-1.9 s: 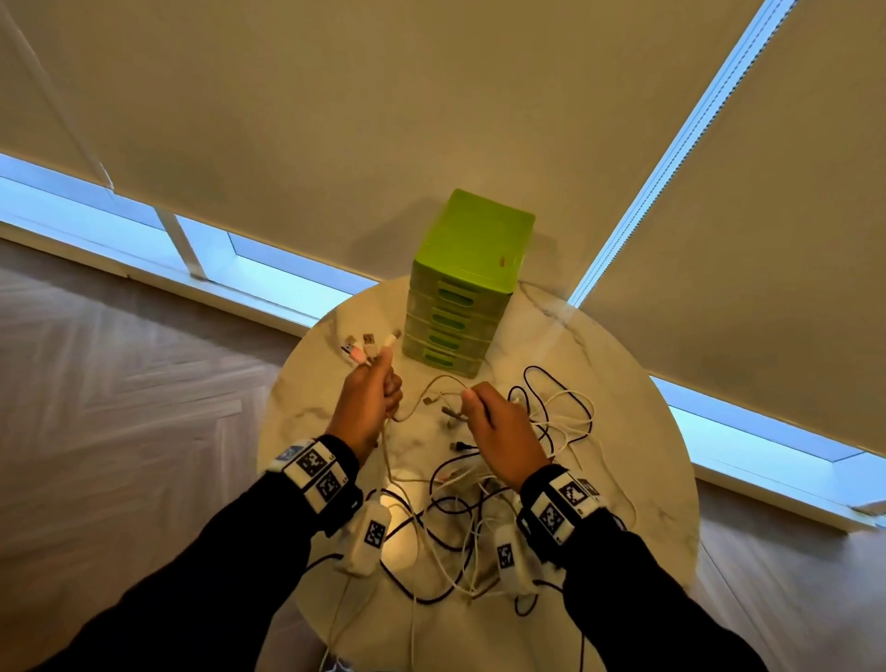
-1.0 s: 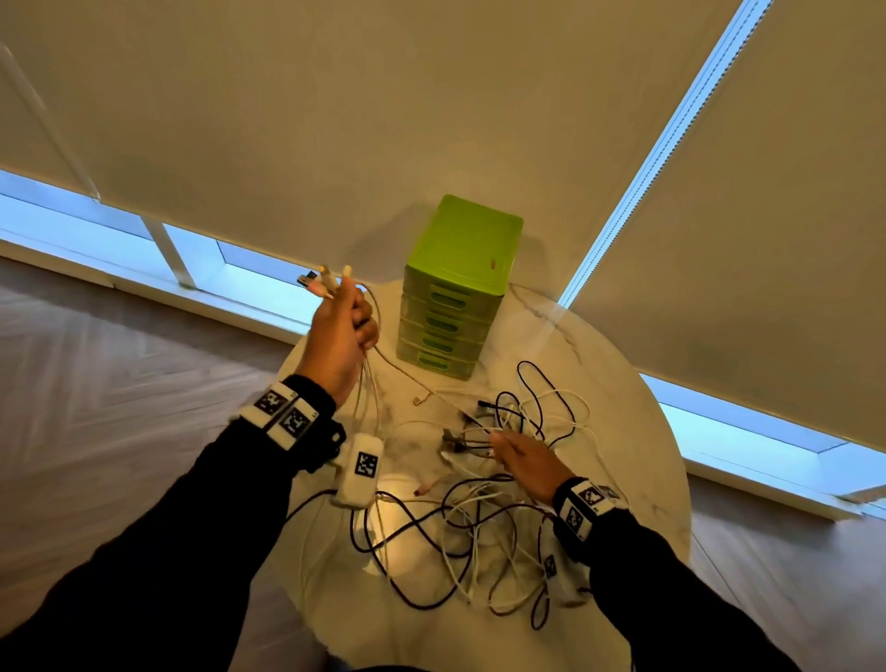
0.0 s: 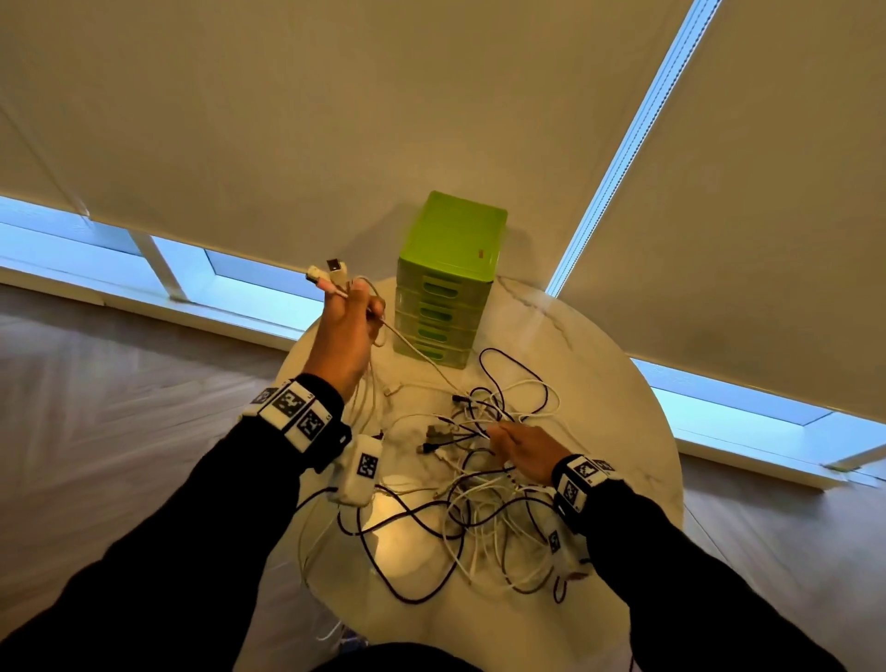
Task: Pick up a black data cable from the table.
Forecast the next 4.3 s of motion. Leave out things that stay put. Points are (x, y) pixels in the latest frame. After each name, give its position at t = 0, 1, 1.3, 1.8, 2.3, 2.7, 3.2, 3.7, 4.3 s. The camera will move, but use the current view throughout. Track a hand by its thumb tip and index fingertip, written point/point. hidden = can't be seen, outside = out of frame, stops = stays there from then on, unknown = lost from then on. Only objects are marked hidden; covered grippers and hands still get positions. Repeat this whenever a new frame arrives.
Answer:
bundle of data cables: (352, 296) (669, 449) (730, 491) (702, 452) (624, 395) (647, 428) (604, 373) (466, 323) (430, 362)
left hand: (359, 279)/(369, 296) (695, 436)/(699, 455) (747, 469)/(746, 499) (720, 430)/(719, 458) (645, 376)/(643, 395) (667, 404)/(669, 432) (622, 348)/(622, 372) (496, 297)/(484, 294) (454, 335)/(441, 349)
right hand: (488, 425)/(494, 452) (702, 533)/(694, 511) (753, 552)/(728, 555) (660, 522)/(683, 479) (731, 507)/(713, 510) (593, 484)/(584, 474) (573, 447)/(589, 461) (592, 469)/(607, 453) (512, 508)/(527, 508)

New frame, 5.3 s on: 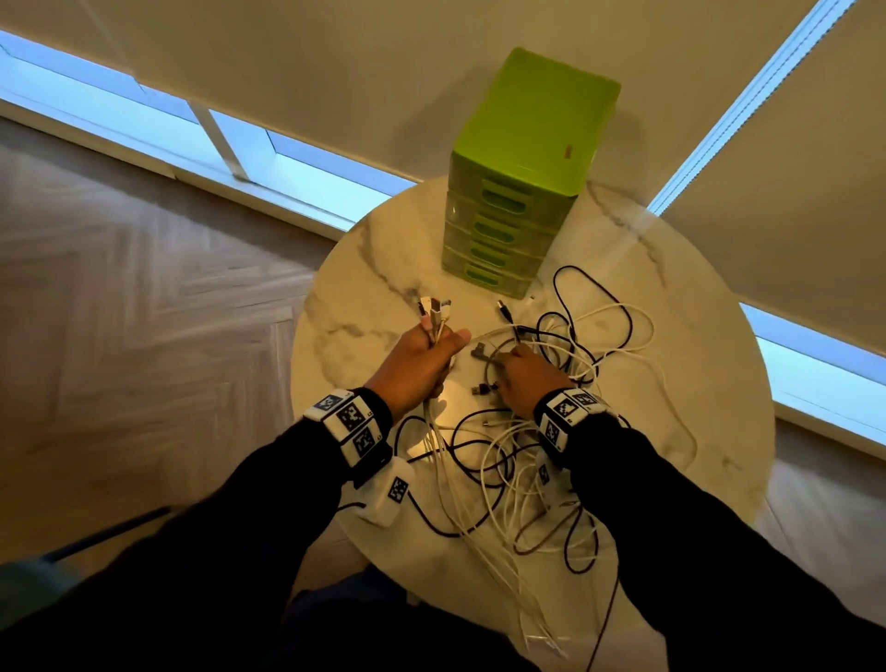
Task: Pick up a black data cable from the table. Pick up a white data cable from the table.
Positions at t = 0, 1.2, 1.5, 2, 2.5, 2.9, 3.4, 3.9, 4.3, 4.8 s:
bundle of data cables: (435, 349) (459, 321) (480, 334) (464, 316) (437, 280) (471, 313) (459, 252) (514, 308) (447, 233) (498, 291)
dark gray data cable: (496, 363) (500, 362) (508, 356) (503, 383) (532, 313) (492, 364) (533, 343) (543, 313) (523, 347) (580, 272)
left hand: (462, 333)/(436, 351) (492, 305)/(476, 318) (517, 324)/(510, 331) (473, 286)/(490, 319) (452, 247)/(457, 295) (475, 270)/(492, 314) (462, 211)/(478, 255) (538, 276)/(561, 327) (459, 206)/(460, 232) (539, 281)/(549, 256)
right hand: (498, 382)/(494, 360) (502, 389)/(497, 402) (512, 373)/(502, 383) (518, 400)/(514, 446) (573, 332)/(565, 367) (497, 358)/(492, 400) (579, 359)/(578, 393) (540, 323)/(525, 330) (551, 411)/(556, 444) (605, 300)/(587, 332)

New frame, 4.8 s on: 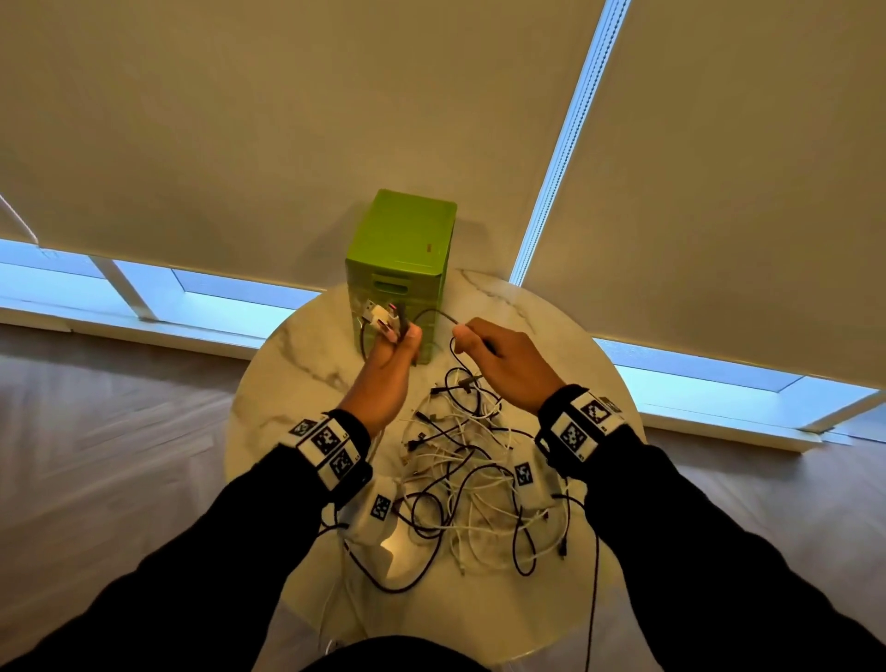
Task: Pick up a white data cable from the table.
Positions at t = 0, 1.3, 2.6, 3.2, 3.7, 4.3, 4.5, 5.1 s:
bundle of data cables: (392, 339) (613, 411) (540, 388) (449, 332) (422, 384) (405, 404) (413, 403) (443, 397)
dark gray data cable: (443, 314) (682, 491) hidden hidden hidden hidden hidden hidden
white data cable: hidden hidden hidden hidden hidden hidden (475, 377) (471, 397)
left hand: (418, 326)/(423, 310) (631, 387)/(638, 412) (568, 364)/(568, 409) (468, 292)/(467, 300) (437, 359)/(423, 366) (421, 388)/(409, 396) (430, 392)/(419, 393) (462, 373)/(458, 392)
right hand: (461, 327)/(459, 354) (729, 523)/(715, 536) (540, 477)/(560, 493) (456, 526)/(464, 475) (480, 418)/(479, 420) (482, 417)/(484, 409) (498, 381)/(498, 371) (477, 406)/(479, 408)

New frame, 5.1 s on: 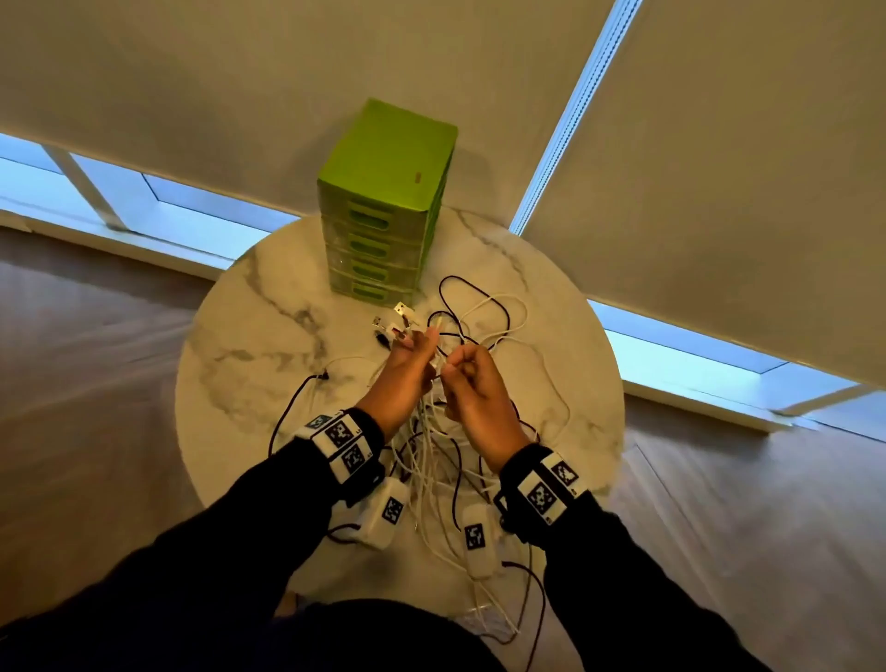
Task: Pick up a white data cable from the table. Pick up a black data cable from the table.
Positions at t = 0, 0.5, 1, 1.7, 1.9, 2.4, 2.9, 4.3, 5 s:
bundle of data cables: (410, 353) (388, 321) (352, 291) (342, 255) (336, 241) (388, 303) (321, 230) (563, 382) (567, 394)
white data cable: (442, 356) (411, 375) (429, 338) (398, 362) (411, 352) (401, 338) (414, 345) (622, 507) (644, 489)
left hand: (434, 328)/(427, 350) (396, 294)/(402, 325) (367, 268)/(375, 300) (344, 222)/(346, 235) (343, 208)/(351, 235) (420, 286)/(428, 311) (335, 193)/(334, 222) (592, 362)/(607, 383) (595, 371)/(609, 400)
right hand: (448, 367)/(448, 369) (405, 397)/(413, 425) (470, 342)/(481, 372) (409, 391)/(418, 428) (451, 393)/(454, 422) (403, 337)/(390, 364) (467, 402)/(464, 425) (630, 539)/(633, 521) (667, 536)/(659, 535)

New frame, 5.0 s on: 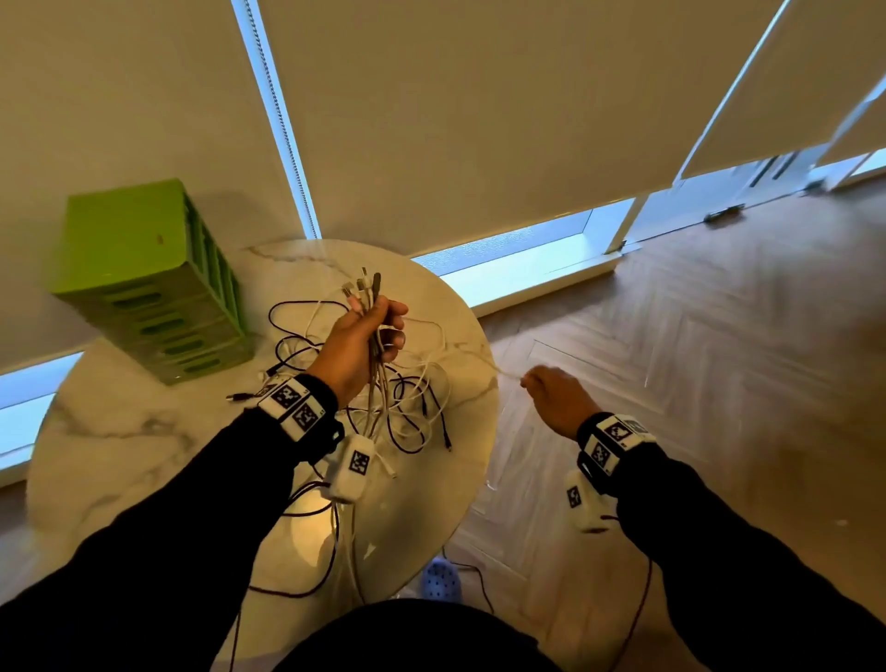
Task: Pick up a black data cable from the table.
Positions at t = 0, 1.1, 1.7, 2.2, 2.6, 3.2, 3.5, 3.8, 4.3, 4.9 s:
bundle of data cables: (375, 330) (375, 333) (273, 291) (241, 344) (222, 367) (206, 409) (208, 419) (220, 403) (217, 395) (188, 418)
white data cable: hidden hidden hidden hidden hidden (298, 381) (291, 376) (298, 358) (269, 355) (310, 309)
left hand: (382, 300)/(405, 314) (387, 296)/(411, 325) (253, 249)/(255, 266) (235, 301)/(232, 326) (227, 324)/(211, 350) (214, 373)/(211, 396) (215, 384)/(210, 408) (226, 371)/(220, 395) (206, 348)/(235, 370) (220, 376)/(197, 397)
right hand: (527, 381)/(526, 384) (347, 423)/(331, 407) (399, 357)/(420, 363) (358, 430)/(354, 435) (340, 435)/(344, 440) (316, 420)/(320, 412) (292, 383)/(289, 387) (289, 356)/(305, 358) (270, 343)/(268, 357) (308, 313)/(307, 315)

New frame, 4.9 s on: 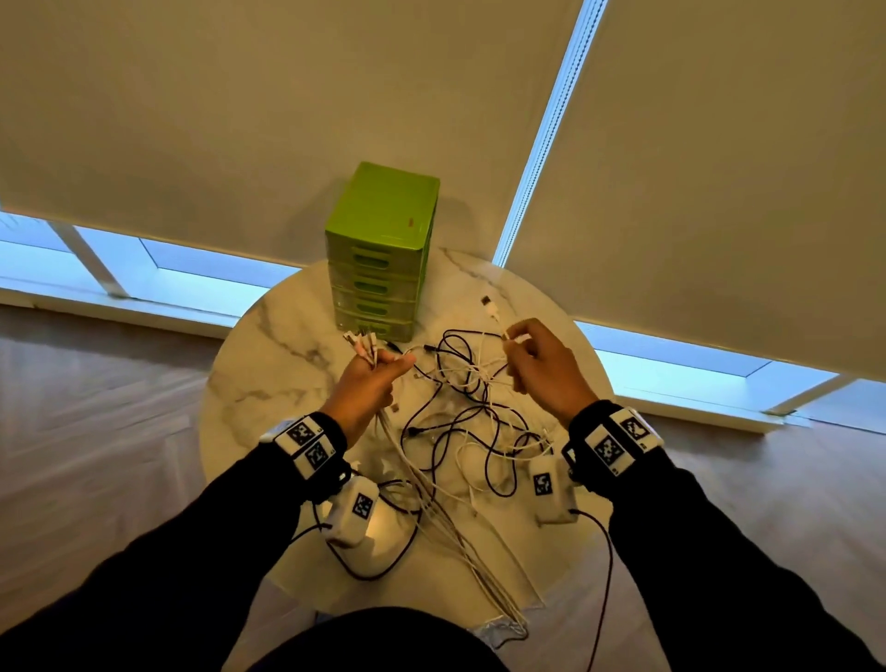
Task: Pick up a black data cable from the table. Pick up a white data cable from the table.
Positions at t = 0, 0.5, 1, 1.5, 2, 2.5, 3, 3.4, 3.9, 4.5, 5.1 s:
bundle of data cables: (375, 377) (398, 351) (319, 269) (379, 319) (329, 298) (388, 341) (350, 303) (333, 282) (386, 324) (310, 272) (433, 349)
white data cable: (505, 337) (422, 381) (419, 351) (408, 319) (415, 406) (427, 322) (393, 367) (412, 339) (416, 346) (418, 328) (465, 350)
left hand: (413, 356)/(390, 364) (405, 325)/(417, 337) (290, 230)/(330, 264) (382, 286)/(410, 329) (326, 264)/(337, 299) (406, 309)/(412, 347) (334, 263)/(357, 291) (352, 257)/(369, 276) (408, 302)/(416, 317) (331, 250)/(329, 255) (464, 351)/(475, 345)
right hand: (510, 342)/(508, 343) (416, 386)/(426, 388) (462, 384)/(470, 402) (408, 326)/(405, 348) (454, 412)/(448, 412) (436, 316)/(451, 351) (400, 381)/(405, 422) (460, 349)/(473, 382) (399, 360)/(404, 377) (470, 340)/(482, 377) (477, 337)/(466, 348)

